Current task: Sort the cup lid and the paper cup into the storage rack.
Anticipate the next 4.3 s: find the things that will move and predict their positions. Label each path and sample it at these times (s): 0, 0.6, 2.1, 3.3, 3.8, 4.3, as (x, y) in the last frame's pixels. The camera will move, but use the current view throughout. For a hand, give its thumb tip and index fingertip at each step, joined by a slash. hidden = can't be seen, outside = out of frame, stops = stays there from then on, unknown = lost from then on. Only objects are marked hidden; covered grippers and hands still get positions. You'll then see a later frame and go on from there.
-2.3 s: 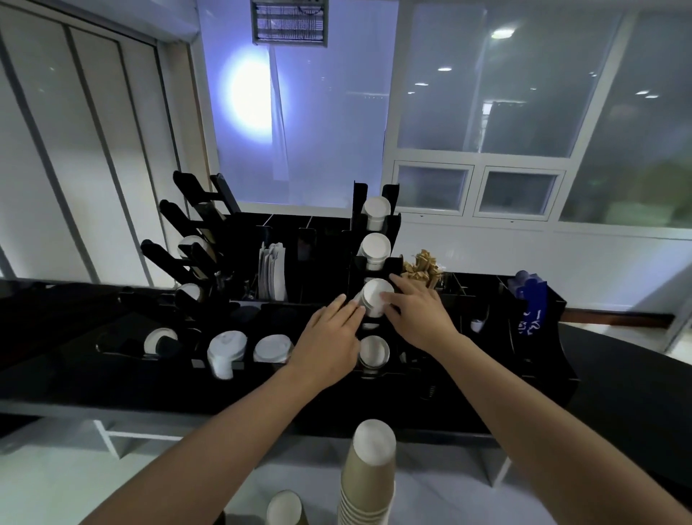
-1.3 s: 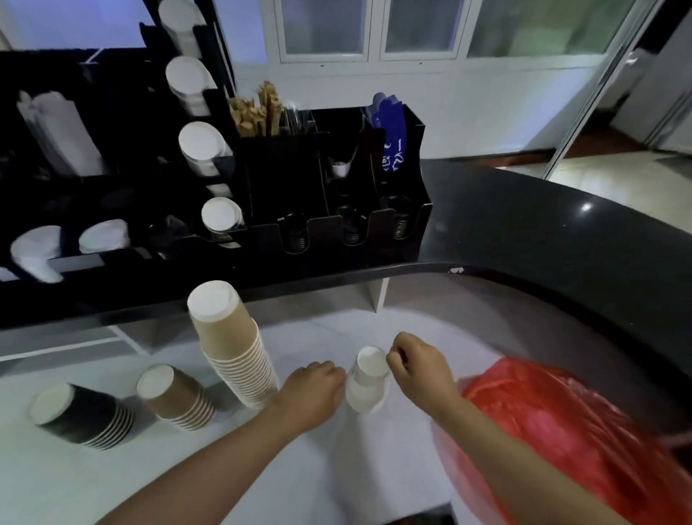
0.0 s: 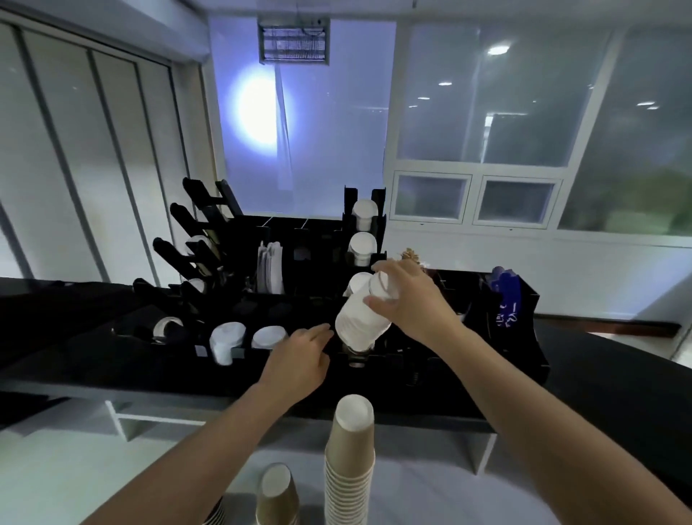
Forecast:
stack of white paper cups: (364, 312) (358, 336) (370, 324) stops
stack of tan paper cups: (351, 442) (351, 442) (391, 438) (388, 462) (417, 427) (412, 413)
stack of tan paper cups: (347, 504) (347, 504) outside outside outside outside
left hand: (320, 354)/(332, 331) (316, 367)/(328, 333) outside outside outside/(350, 507) (386, 515)/(361, 444)
right hand: (367, 297)/(372, 266) (346, 343)/(344, 309) (380, 476)/(379, 460) (354, 493)/(378, 473) (387, 466)/(422, 437) (386, 460)/(411, 420)

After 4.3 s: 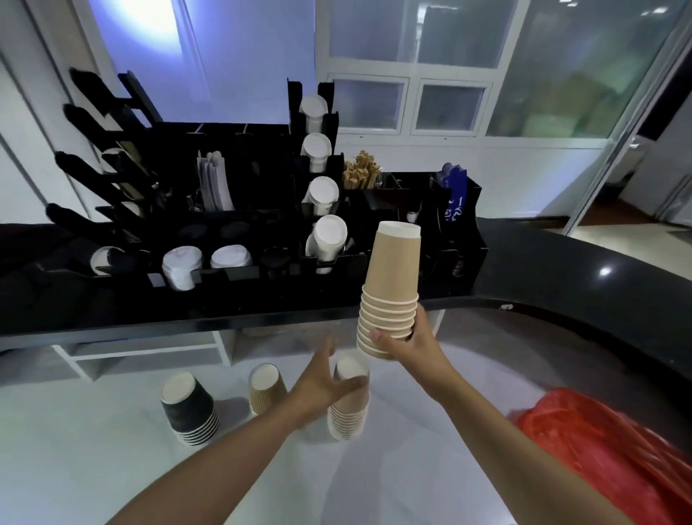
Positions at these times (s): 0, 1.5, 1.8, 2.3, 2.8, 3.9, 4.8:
stack of tan paper cups: (390, 290) (44, 18) (62, 49) (93, 87) (94, 91) (100, 88) (100, 88)
stack of tan paper cups: (348, 397) (348, 397) (348, 397) (348, 397) (348, 397) (348, 397) (228, 255)
left hand: (369, 377)/(338, 333) (23, 115)/(44, 90) (56, 132)/(65, 93) (61, 135)/(69, 97) (58, 119)/(70, 103) (308, 368)/(309, 368) (168, 261)/(178, 255)
right hand: (369, 333)/(387, 299) (5, 20)/outside (32, 60)/(69, 25) (77, 92)/(83, 59) (97, 85)/(97, 68) (345, 354)/(352, 349) (211, 222)/(208, 167)

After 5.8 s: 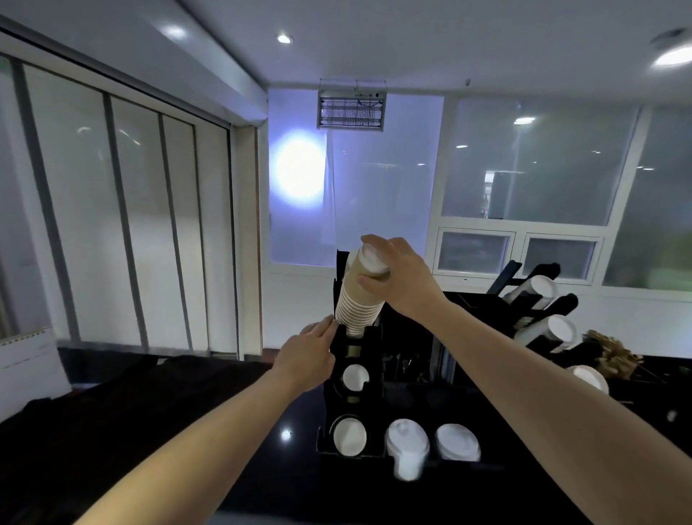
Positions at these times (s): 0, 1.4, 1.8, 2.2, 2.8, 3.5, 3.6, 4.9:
stack of ribbed brown paper cups: outside outside outside outside (461, 479) (372, 344) (365, 355) (364, 384)
left hand: (329, 351)/(335, 316) (420, 466)/(423, 451) outside outside (399, 471)/(400, 451) (337, 396)/(340, 367) (335, 400)/(340, 369) outside
right hand: (362, 276)/(365, 237) (440, 417)/(431, 383) outside outside (462, 470)/(452, 412) (371, 335)/(371, 297) (364, 350)/(363, 311) outside

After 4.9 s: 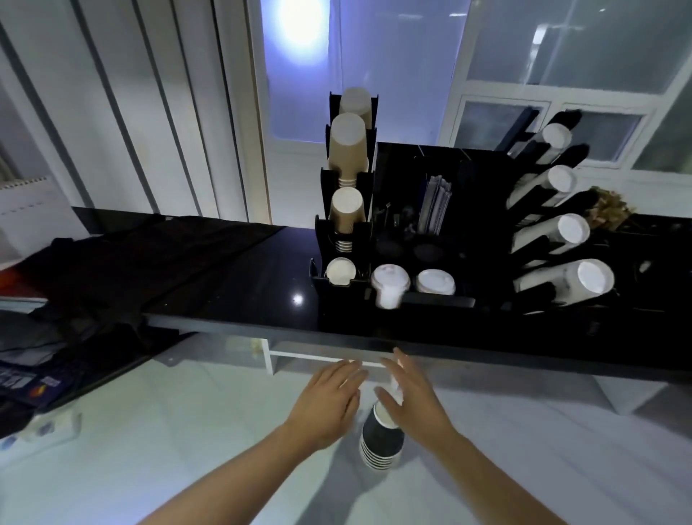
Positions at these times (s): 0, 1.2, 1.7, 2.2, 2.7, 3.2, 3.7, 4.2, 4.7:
stack of black paper cups: (382, 435) (376, 270) (356, 243) (354, 263) (366, 259) (368, 213) (342, 251) (334, 263) (344, 266)
left hand: (355, 392)/(364, 372) (332, 286)/(337, 266) (316, 286)/(317, 266) (322, 287)/(323, 262) (348, 298)/(338, 262) (347, 254)/(332, 214) (318, 284)/(310, 250) (310, 283)/(313, 256) (344, 274)/(352, 253)
right hand: (376, 388)/(380, 358) (366, 239)/(368, 199) (341, 218)/(343, 181) (343, 253)/(346, 214) (359, 253)/(372, 206) (362, 207)/(380, 151) (335, 264)/(332, 225) (331, 267)/(332, 244) (364, 264)/(361, 243)

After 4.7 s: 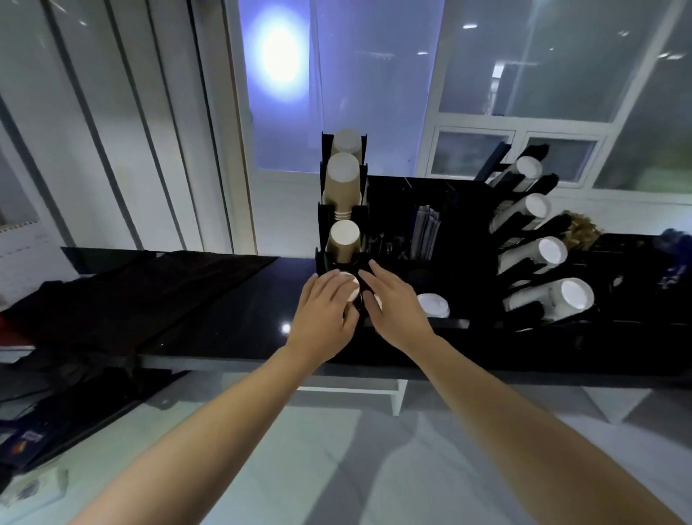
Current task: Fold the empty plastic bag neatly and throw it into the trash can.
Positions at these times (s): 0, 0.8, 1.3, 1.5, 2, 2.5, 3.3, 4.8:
left hand: (349, 305)/(354, 283) outside outside outside outside outside outside outside
right hand: (366, 294)/(362, 272) outside outside outside outside outside outside outside

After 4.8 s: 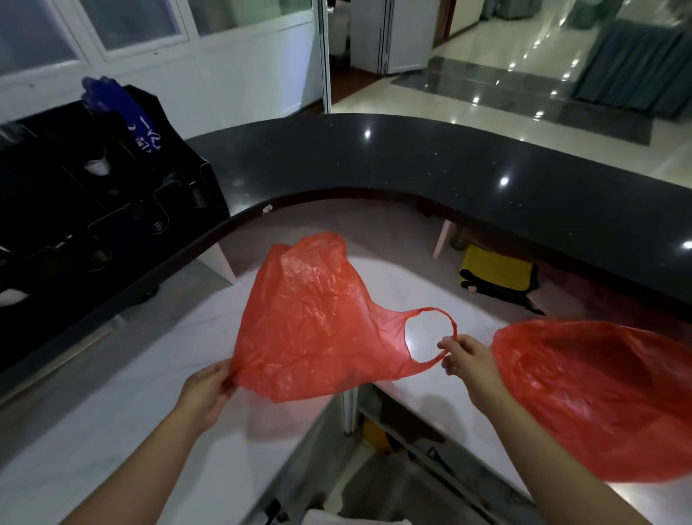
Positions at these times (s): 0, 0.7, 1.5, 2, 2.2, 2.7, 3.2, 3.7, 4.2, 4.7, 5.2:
red plastic bag: (319, 325) (303, 326) (301, 323) (296, 320) (297, 332) (302, 345) (302, 345) (302, 345) (306, 341) (301, 310) (299, 309)
left hand: (237, 365)/(244, 361) (205, 385)/(206, 385) (210, 376)/(210, 377) (198, 389)/(196, 389) (199, 407)/(200, 408) (201, 378)/(199, 374) (217, 287)/(225, 281) (327, 240)/(314, 242) (323, 256)/(323, 260) (301, 234)/(304, 233) (302, 233)/(306, 232)
right hand: (445, 341)/(441, 348) (441, 344)/(441, 347) (449, 338)/(444, 340) (451, 354)/(453, 368) (454, 368)/(456, 379) (456, 336)/(446, 333) (382, 276)/(378, 285) (357, 276)/(354, 284) (368, 270)/(362, 278) (346, 263)/(347, 272) (320, 263)/(315, 264)

